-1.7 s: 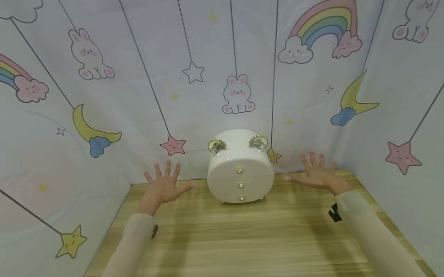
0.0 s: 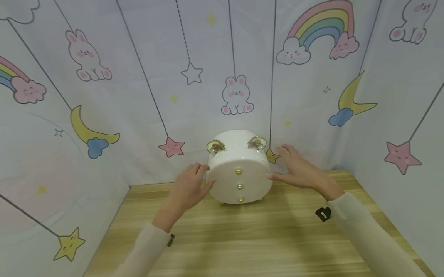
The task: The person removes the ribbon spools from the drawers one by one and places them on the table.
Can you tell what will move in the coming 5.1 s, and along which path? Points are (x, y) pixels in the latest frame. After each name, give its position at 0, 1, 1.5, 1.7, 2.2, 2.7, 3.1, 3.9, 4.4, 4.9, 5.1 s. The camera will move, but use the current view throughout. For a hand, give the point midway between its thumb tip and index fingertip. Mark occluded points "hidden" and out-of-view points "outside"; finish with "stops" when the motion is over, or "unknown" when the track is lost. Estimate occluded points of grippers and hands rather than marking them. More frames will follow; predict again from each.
white top drawer with gold knob: (239, 169) (239, 169) (239, 169) (239, 169) (239, 168) (239, 168) (239, 168) (239, 170) (239, 174) (240, 180) (240, 184)
left hand: (209, 175) (229, 178) (234, 175) (235, 174) (236, 172) (235, 170) (235, 169) (236, 173) (235, 180) (235, 188) (236, 191)
right hand: (268, 161) (252, 164) (248, 162) (248, 156) stops

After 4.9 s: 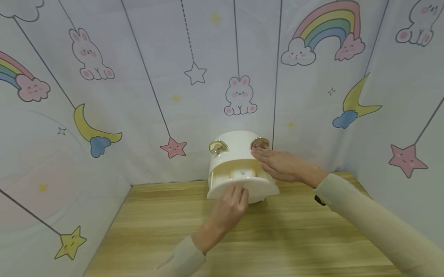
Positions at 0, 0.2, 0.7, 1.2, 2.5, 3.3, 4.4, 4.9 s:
white top drawer with gold knob: (243, 182) (243, 185) (244, 191) (244, 195) stops
left hand: (238, 190) (239, 193) (240, 199) (241, 204) (242, 208) (241, 205) (233, 178) (239, 183)

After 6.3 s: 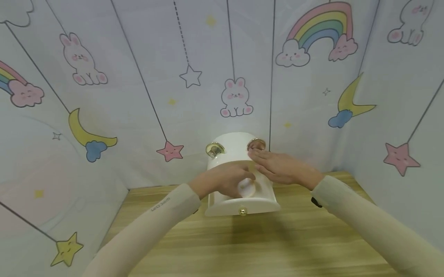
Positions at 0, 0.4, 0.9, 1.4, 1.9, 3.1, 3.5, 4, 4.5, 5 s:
cream ribbon spool: (246, 187) (246, 187) (244, 185) (242, 184) (233, 180) (197, 181) (193, 185) (185, 187) (180, 194) (176, 202)
left hand: (245, 188) (244, 188) (243, 188) (240, 185) (233, 182) (199, 183) (193, 186) (186, 187) (180, 194) (176, 200)

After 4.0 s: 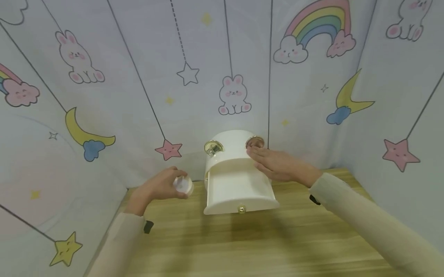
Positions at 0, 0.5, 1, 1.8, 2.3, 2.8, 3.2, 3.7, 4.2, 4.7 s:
cream ribbon spool: (183, 185) (178, 192) (174, 200) (178, 205) stops
left hand: (184, 186) (179, 193) (175, 198) (181, 201) (182, 201) (182, 201) (182, 198) (185, 193) (192, 186) (196, 183)

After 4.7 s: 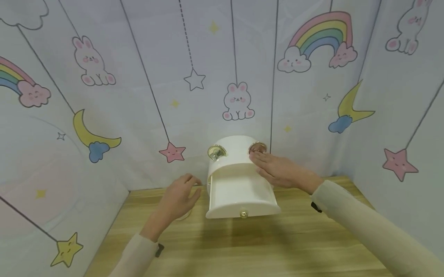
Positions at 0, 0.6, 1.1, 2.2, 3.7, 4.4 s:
white top drawer with gold knob: (243, 200) (243, 200) (243, 200) (243, 200) (243, 197) (242, 191)
left hand: (198, 187) (213, 193) (230, 209) (242, 214) (240, 208) (239, 200)

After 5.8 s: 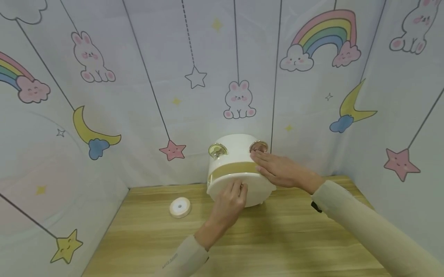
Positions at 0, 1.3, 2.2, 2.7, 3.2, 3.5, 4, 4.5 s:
left hand: (238, 187) (237, 178) (238, 175) (237, 175) (238, 174) (238, 174) (238, 174) (240, 180)

